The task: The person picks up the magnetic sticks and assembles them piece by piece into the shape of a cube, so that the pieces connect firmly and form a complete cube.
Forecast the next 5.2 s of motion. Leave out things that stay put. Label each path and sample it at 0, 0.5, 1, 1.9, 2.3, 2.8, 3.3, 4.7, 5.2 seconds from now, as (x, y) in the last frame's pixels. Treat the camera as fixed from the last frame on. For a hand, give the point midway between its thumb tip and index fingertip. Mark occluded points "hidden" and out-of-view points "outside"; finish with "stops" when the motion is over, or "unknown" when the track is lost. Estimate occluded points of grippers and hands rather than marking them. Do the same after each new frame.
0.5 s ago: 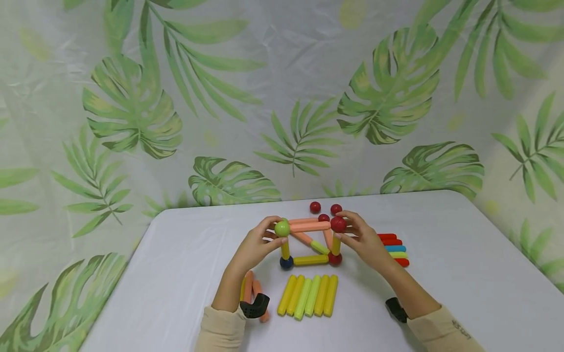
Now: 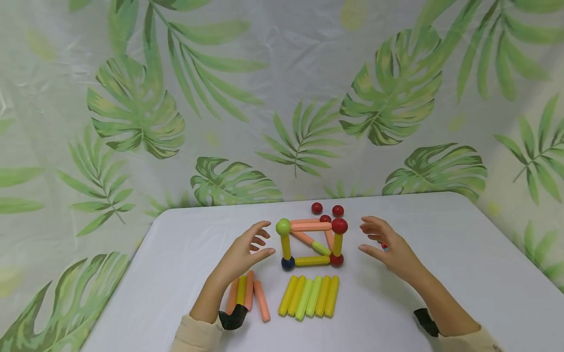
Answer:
long pink magnetic stick: (233, 295) (232, 296) (225, 290) (236, 268) (245, 270) (271, 268) (300, 254) (300, 257) (305, 253)
short red magnetic stick: (399, 264) (398, 264) (394, 269) (327, 256) stops
left hand: (277, 236) (240, 283) (235, 281) (238, 260) (245, 262) (269, 265) (295, 254) (308, 255) (312, 250)
right hand: (364, 232) (398, 264) (395, 273) (325, 256) (324, 256) stops

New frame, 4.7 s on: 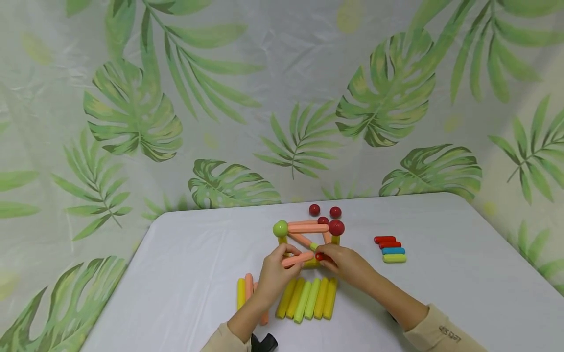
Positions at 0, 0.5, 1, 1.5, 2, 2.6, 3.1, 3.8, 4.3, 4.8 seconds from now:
long yellow magnetic stick: (336, 242) (336, 242) (336, 242) (336, 242) (336, 242) (335, 245) (335, 247) (321, 256) stops
long pink magnetic stick: (298, 259) (303, 255) (304, 254) (304, 246) (305, 245) (304, 245) (302, 244) (293, 237) (295, 238) (289, 230)
short red magnetic stick: (323, 257) (324, 258) (324, 257) (323, 253) (322, 253) (322, 255) (324, 256) (309, 255) stops
left hand: (306, 257) (310, 252) (295, 238) (298, 235) (296, 234) (291, 229) (288, 228) (279, 212) (288, 217) (331, 241)
right hand: (320, 259) (318, 258) (316, 258) (317, 253) (316, 252) (323, 248) (338, 232) (323, 238) (344, 221) (340, 236)

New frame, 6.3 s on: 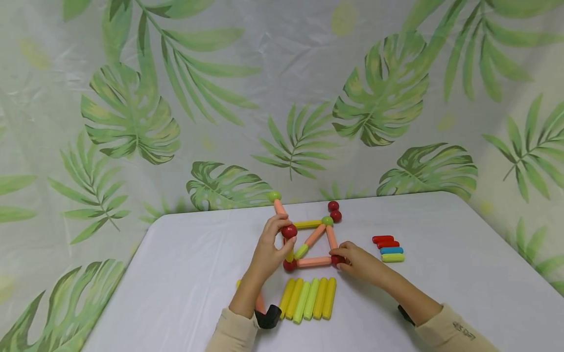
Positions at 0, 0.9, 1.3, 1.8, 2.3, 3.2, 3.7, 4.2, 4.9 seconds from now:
long yellow magnetic stick: (329, 298) (329, 298) (331, 301) (326, 253) (316, 233) (313, 229) stops
right hand: (336, 260) (333, 273) (335, 295) (331, 257) (323, 235) (341, 209) (341, 215) (340, 217) (344, 212)

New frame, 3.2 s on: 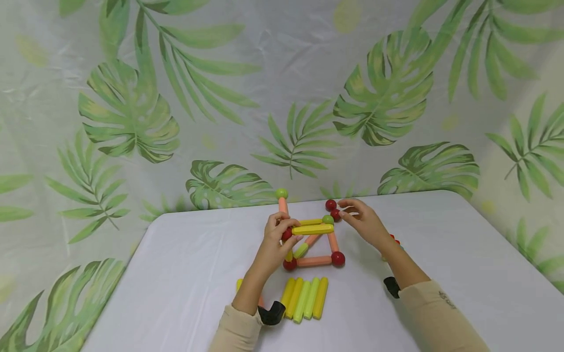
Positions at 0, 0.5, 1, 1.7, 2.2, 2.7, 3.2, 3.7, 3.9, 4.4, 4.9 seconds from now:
long yellow magnetic stick: (320, 298) (320, 298) (320, 298) (320, 298) (320, 298) (320, 298) (321, 298) (325, 303) (329, 299) (342, 249) (340, 244)
red magnetic ball: (336, 215) (337, 215) (340, 219) (342, 214) (340, 224) stops
right hand: (341, 209) (341, 215) (340, 217) (344, 212) (347, 225) (336, 258) (322, 284) (321, 293) (322, 283) (341, 243) (341, 236)

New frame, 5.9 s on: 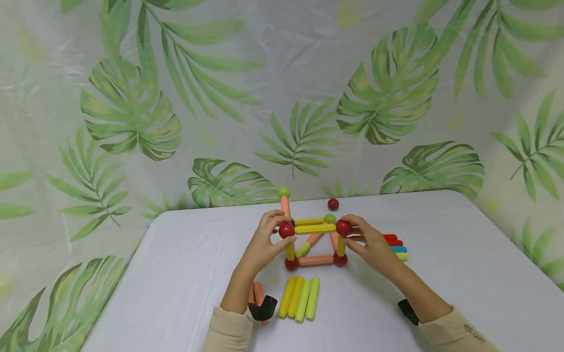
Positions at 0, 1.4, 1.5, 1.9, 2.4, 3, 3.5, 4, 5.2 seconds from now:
long yellow magnetic stick: hidden (246, 302) (246, 301) (242, 280) (244, 268) (259, 267) (295, 258) (308, 256) (311, 245)
short lime magnetic stick: (401, 256) (395, 264) (392, 260) (367, 261) (333, 261) (328, 256) (328, 255) stops
left hand: (296, 229) (259, 289) (257, 288) (250, 267) (249, 257) (262, 259) (297, 256) (307, 255) (300, 234)
right hand: (345, 229) (391, 263) (390, 261) (364, 259) (332, 264) (326, 258) (326, 258) (326, 258) (325, 251)

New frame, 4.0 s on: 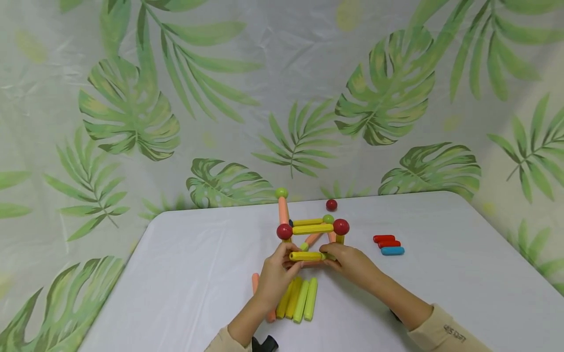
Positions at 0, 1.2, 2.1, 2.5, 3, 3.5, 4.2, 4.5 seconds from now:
magnetic stick cube frame: (310, 241) (312, 240) (312, 240) (312, 240) (307, 234) (303, 228) (305, 226) (302, 223)
long yellow magnetic stick: hidden (291, 253) (291, 254) (291, 253) (284, 240) (280, 230) (279, 229) (276, 222)
long yellow magnetic stick: (313, 229) (315, 229) (316, 228) (316, 229) (307, 223) (301, 219) (298, 219) (292, 215)
long yellow magnetic stick: (340, 241) (340, 241) (340, 241) (342, 246) (334, 246) (326, 247) (326, 250) (316, 249)
long yellow magnetic stick: (306, 256) (309, 245) (309, 244) (309, 243) (300, 236) (295, 229) (290, 226) (285, 221)
short lime magnetic stick: (329, 256) (329, 252) (328, 251) (329, 254) (321, 250) (314, 249) hidden hidden
red magnetic ball: (341, 227) (341, 227) (341, 227) (343, 226) (335, 226) (326, 228) (325, 230) (315, 229)
left hand: (305, 255) (298, 234) (298, 232) (297, 231) (289, 219) (283, 208) (334, 230) (324, 228)
right hand: (324, 258) (323, 251) (323, 248) (344, 230) (336, 230) (334, 227) (340, 223) (339, 226)

